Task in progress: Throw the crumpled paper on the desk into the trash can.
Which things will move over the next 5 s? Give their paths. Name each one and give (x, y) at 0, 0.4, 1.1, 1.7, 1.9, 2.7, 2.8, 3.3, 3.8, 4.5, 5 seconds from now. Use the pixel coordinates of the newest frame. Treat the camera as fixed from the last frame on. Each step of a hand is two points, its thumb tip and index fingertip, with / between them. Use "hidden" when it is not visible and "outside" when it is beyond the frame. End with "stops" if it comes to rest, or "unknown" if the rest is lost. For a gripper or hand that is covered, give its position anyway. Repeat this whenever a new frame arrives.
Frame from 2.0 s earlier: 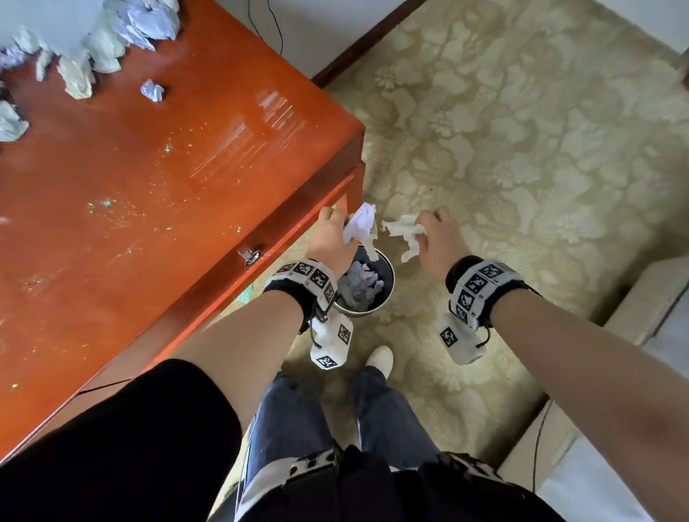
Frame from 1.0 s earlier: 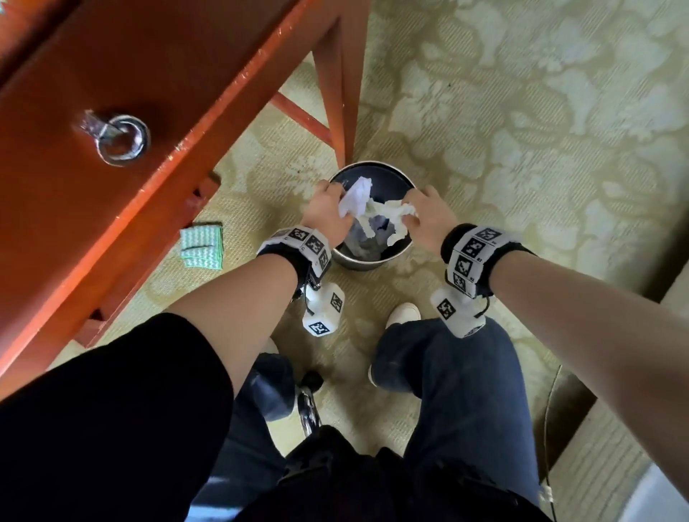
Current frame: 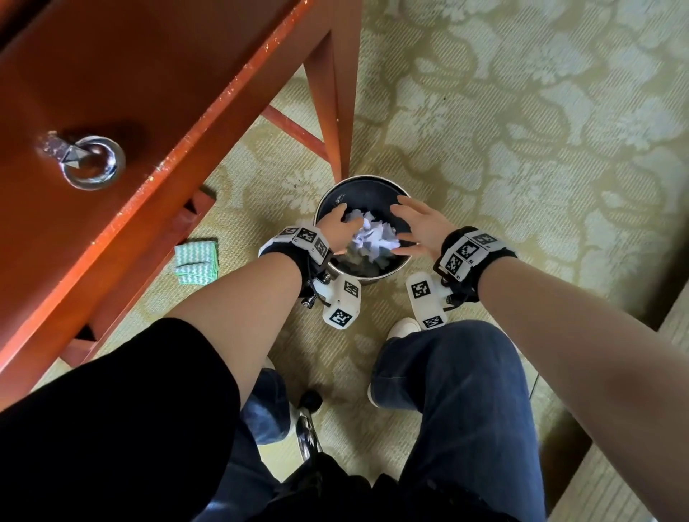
left hand: (362, 217)/(343, 203) (355, 228)/(339, 211) (320, 283)/(324, 262) (300, 279)/(302, 270) (299, 251)/(300, 246) unknown
right hand: (390, 208)/(392, 200) (385, 205)/(388, 196) (362, 291)/(362, 268) (358, 270)/(368, 262) (361, 242)/(373, 239) unknown

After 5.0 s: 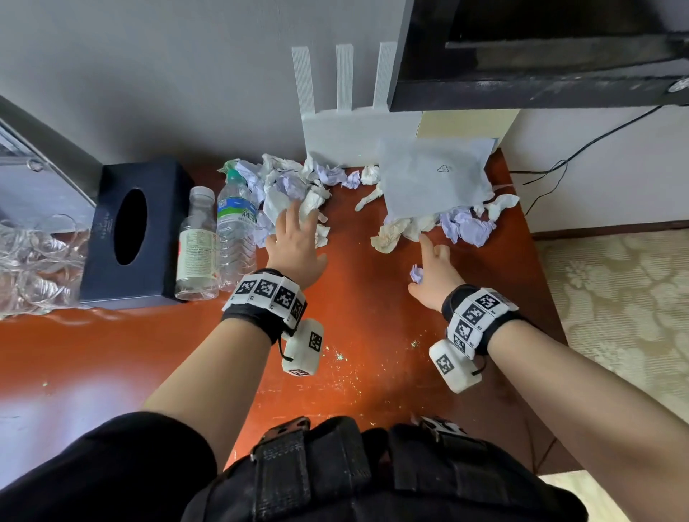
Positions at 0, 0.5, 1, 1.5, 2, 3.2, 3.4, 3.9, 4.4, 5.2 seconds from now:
large crumpled white tissue: (298, 205) (298, 205) (304, 220) (312, 191) (318, 195) (366, 372) (406, 409) (528, 520) outside outside
cream and lavender paper wad: (389, 236) (389, 236) (391, 243) (388, 239) (387, 241) (412, 481) outside outside outside outside
left hand: (322, 255)/(314, 209) (320, 245)/(316, 203) (303, 236)/(310, 221) (314, 212)/(310, 208) (316, 214)/(311, 205) (330, 426)/(337, 402) (375, 473)/(382, 455) outside outside outside
right hand: (413, 285)/(420, 234) (399, 263)/(377, 220) (394, 258)/(388, 242) (390, 254)/(384, 244) (390, 259)/(384, 248) (402, 505)/(404, 476) outside/(439, 520) outside outside outside

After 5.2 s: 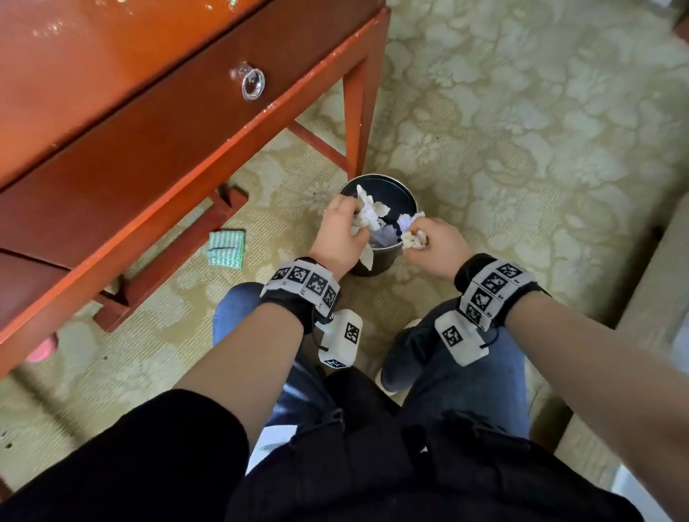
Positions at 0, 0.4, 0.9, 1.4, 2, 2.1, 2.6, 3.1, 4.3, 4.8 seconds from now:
large crumpled white tissue: (368, 212) (373, 208) (373, 188) (372, 199) (371, 217) stops
cream and lavender paper wad: (411, 230) (416, 229) (410, 201) (397, 194) (388, 206) hidden hidden hidden hidden hidden
left hand: (360, 223)/(359, 212) (367, 220)/(366, 214) (373, 181)/(371, 173) (374, 183)/(371, 176) (382, 199)/(372, 195) (379, 201)/(367, 193) (377, 202)/(362, 190) (368, 206)/(358, 188) (349, 250)/(349, 243) (352, 182)/(344, 178)
right hand: (407, 248)/(406, 241) (412, 246)/(412, 236) (408, 215)/(407, 208) (395, 202)/(398, 196) (386, 207)/(393, 194) (388, 208)/(393, 197) (386, 202)/(392, 193) (383, 212)/(386, 192) (386, 261)/(393, 252) (372, 191)/(375, 188)

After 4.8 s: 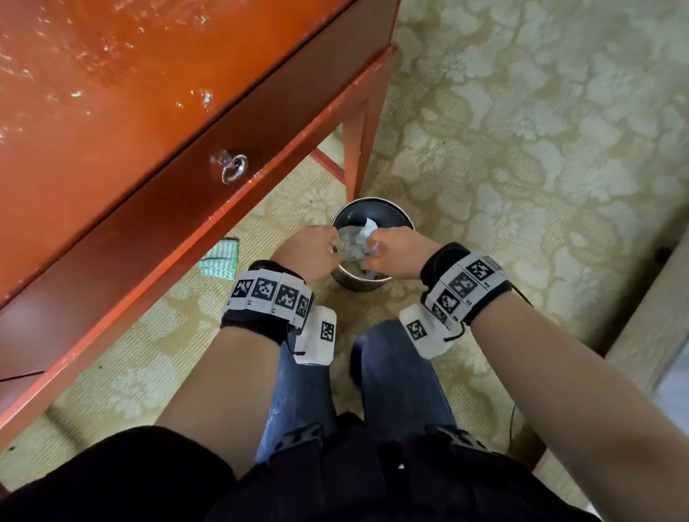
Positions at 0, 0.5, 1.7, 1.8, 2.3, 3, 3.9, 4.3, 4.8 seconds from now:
left hand: (344, 253)/(337, 243) (323, 197)/(317, 190) outside outside outside outside outside outside outside
right hand: (365, 261)/(369, 251) (367, 199)/(374, 193) outside outside outside outside outside outside outside

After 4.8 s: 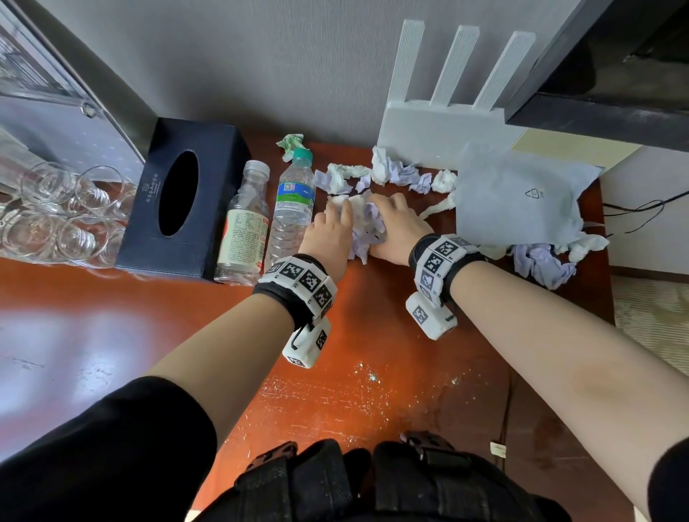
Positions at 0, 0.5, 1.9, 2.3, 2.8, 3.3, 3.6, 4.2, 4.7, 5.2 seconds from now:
white and lavender paper bundle: (364, 219) (374, 220) (431, 252) (428, 347) (484, 452) outside outside outside (458, 512) (447, 491)
small lavender paper scrap: (358, 249) (368, 255) (361, 271) (362, 355) (429, 453) outside outside outside outside (437, 509)
left hand: (335, 247)/(343, 200) (341, 260)/(362, 232) (331, 294)/(340, 271) (327, 379)/(342, 350) (391, 480)/(412, 455) outside outside outside outside/(445, 520) outside/(432, 509)
right hand: (367, 246)/(370, 201) (389, 243)/(391, 217) (427, 314)/(447, 276) (409, 444)/(435, 408) outside outside outside outside outside outside

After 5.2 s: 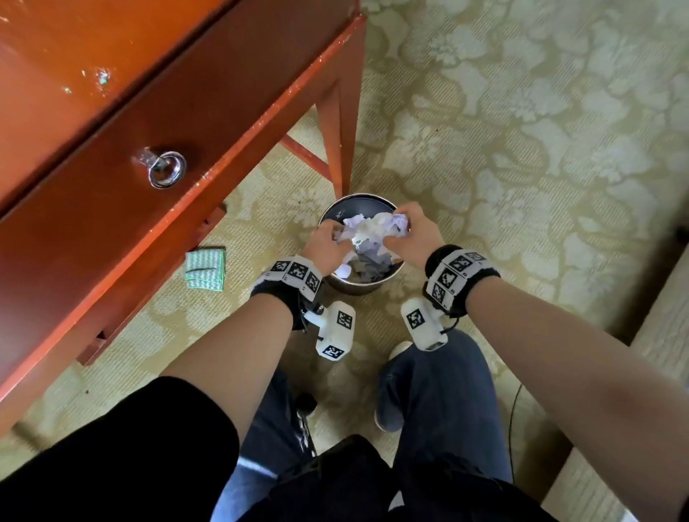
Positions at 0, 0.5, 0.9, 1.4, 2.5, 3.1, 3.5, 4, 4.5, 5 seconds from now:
white and lavender paper bundle: (380, 229) (377, 234) (361, 238) (361, 238) (361, 238) (361, 238) (361, 238) (361, 238) (361, 238) hidden
small lavender paper scrap: (349, 227) (345, 211) hidden hidden hidden hidden hidden hidden hidden hidden
left hand: (349, 240)/(340, 229) (352, 219)/(351, 224) (347, 216)/(344, 226) (345, 217)/(342, 219) (331, 206)/(329, 208) (193, 75)/(220, 97) outside unknown
right hand: (389, 239)/(396, 220) (385, 227)/(398, 219) (395, 223)/(394, 226) (390, 225)/(389, 229) (385, 213)/(392, 207) (298, 144)/(329, 140) outside unknown

